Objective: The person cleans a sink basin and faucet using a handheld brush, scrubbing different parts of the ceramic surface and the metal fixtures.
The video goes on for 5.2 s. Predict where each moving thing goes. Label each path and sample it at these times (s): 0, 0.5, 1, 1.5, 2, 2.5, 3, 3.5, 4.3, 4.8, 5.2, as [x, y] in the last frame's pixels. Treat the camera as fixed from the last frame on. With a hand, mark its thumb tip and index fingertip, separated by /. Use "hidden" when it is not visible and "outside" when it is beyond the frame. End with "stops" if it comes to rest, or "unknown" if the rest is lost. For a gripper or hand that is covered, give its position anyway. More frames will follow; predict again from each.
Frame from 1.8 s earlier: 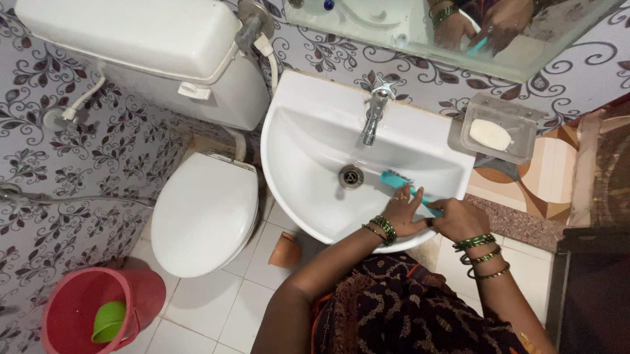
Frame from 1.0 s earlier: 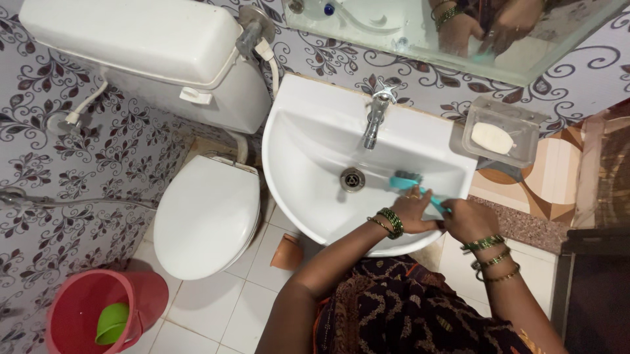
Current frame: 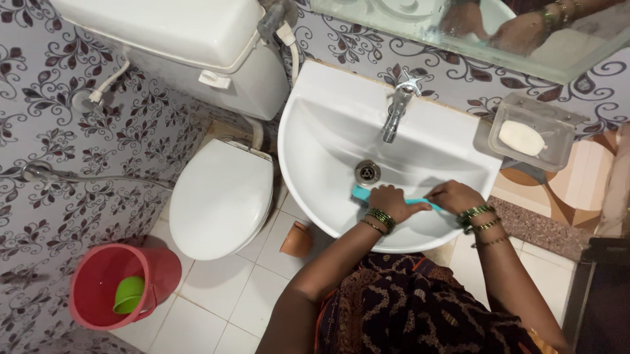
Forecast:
turquoise scrub brush: [400, 201] [382, 196] [371, 182] [373, 171] [371, 189] [361, 161] [367, 167] [353, 180] [350, 165] [351, 177] [355, 161]
left hand: [432, 212]/[396, 213] [412, 204]/[380, 204] [403, 196]/[376, 184] [398, 190]/[371, 164] [403, 200]/[376, 194] [384, 187]/[380, 169] [391, 184]/[387, 169] [377, 188]/[371, 177] [376, 182]/[360, 168] [381, 186]/[359, 178] [380, 178]/[363, 161]
right hand: [428, 201]/[428, 200] [413, 193]/[408, 192] [402, 191]/[397, 186] [404, 195]/[396, 174] [406, 200]/[400, 191] [387, 188]/[386, 170] [389, 184]/[394, 177] [384, 191]/[375, 181] [384, 182]/[373, 168] [384, 183]/[380, 180] [387, 187]/[378, 166]

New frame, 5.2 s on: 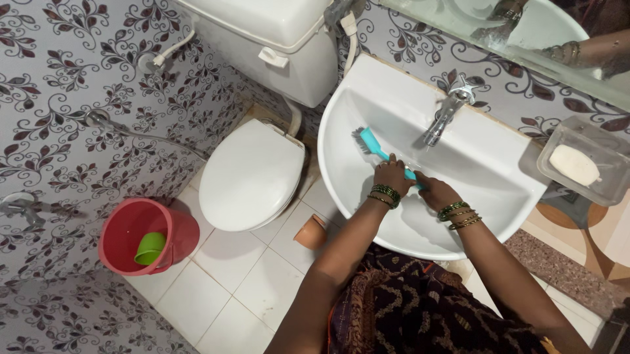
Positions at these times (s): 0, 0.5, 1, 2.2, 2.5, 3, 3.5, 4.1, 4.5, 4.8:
turquoise scrub brush: [392, 161] [387, 166] [382, 171] [402, 174] [385, 163] [383, 177] [384, 153] [394, 172] [385, 176] [392, 195]
left hand: [414, 182]/[400, 163] [415, 184]/[402, 170] [404, 192]/[387, 175] [416, 192]/[408, 179] [399, 183]/[389, 167] [410, 200]/[390, 181] [401, 179]/[388, 152] [407, 185]/[402, 172] [392, 185]/[389, 181] [409, 210]/[393, 197]
right hand: [420, 192]/[414, 170] [419, 191]/[411, 175] [406, 196]/[399, 174] [436, 197]/[427, 189] [415, 198]/[408, 174] [415, 200]/[407, 185] [410, 192]/[404, 161] [434, 195]/[416, 179] [420, 203]/[408, 179] [438, 205]/[424, 200]

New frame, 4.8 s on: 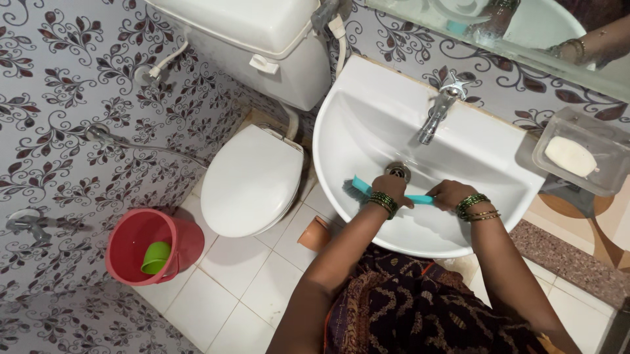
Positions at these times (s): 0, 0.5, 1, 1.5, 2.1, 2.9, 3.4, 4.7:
turquoise scrub brush: [394, 195] [397, 173] [423, 202] [405, 187] [441, 211] [457, 215] [459, 217] [445, 183]
left hand: [411, 209]/[395, 196] [408, 191]/[399, 179] [434, 217]/[414, 207] [410, 201]/[403, 191] [448, 227]/[429, 217] [454, 239]/[455, 209] [456, 244]/[454, 212] [459, 217]/[439, 176]
right hand: [440, 203]/[426, 199] [426, 202]/[420, 179] [459, 226]/[451, 211] [430, 214]/[431, 196] [468, 235]/[469, 222] [482, 243]/[485, 237] [481, 248]/[490, 244] [471, 210]/[470, 197]

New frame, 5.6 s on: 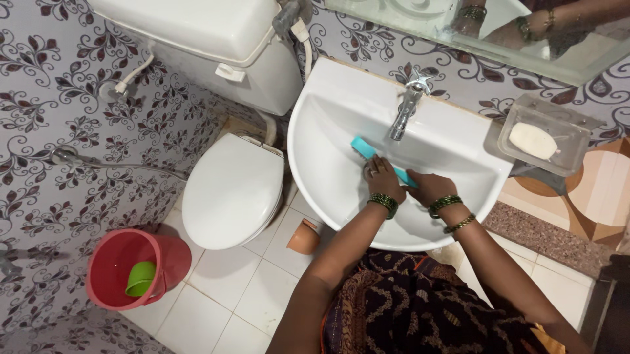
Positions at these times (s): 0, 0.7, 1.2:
turquoise scrub brush: [387, 164] [395, 172] [417, 188]
left hand: [405, 188]/[380, 157] [407, 195]/[393, 165] [427, 214]/[420, 184]
right hand: [405, 189]/[408, 174] [416, 198]/[416, 183] [435, 214]/[442, 214]

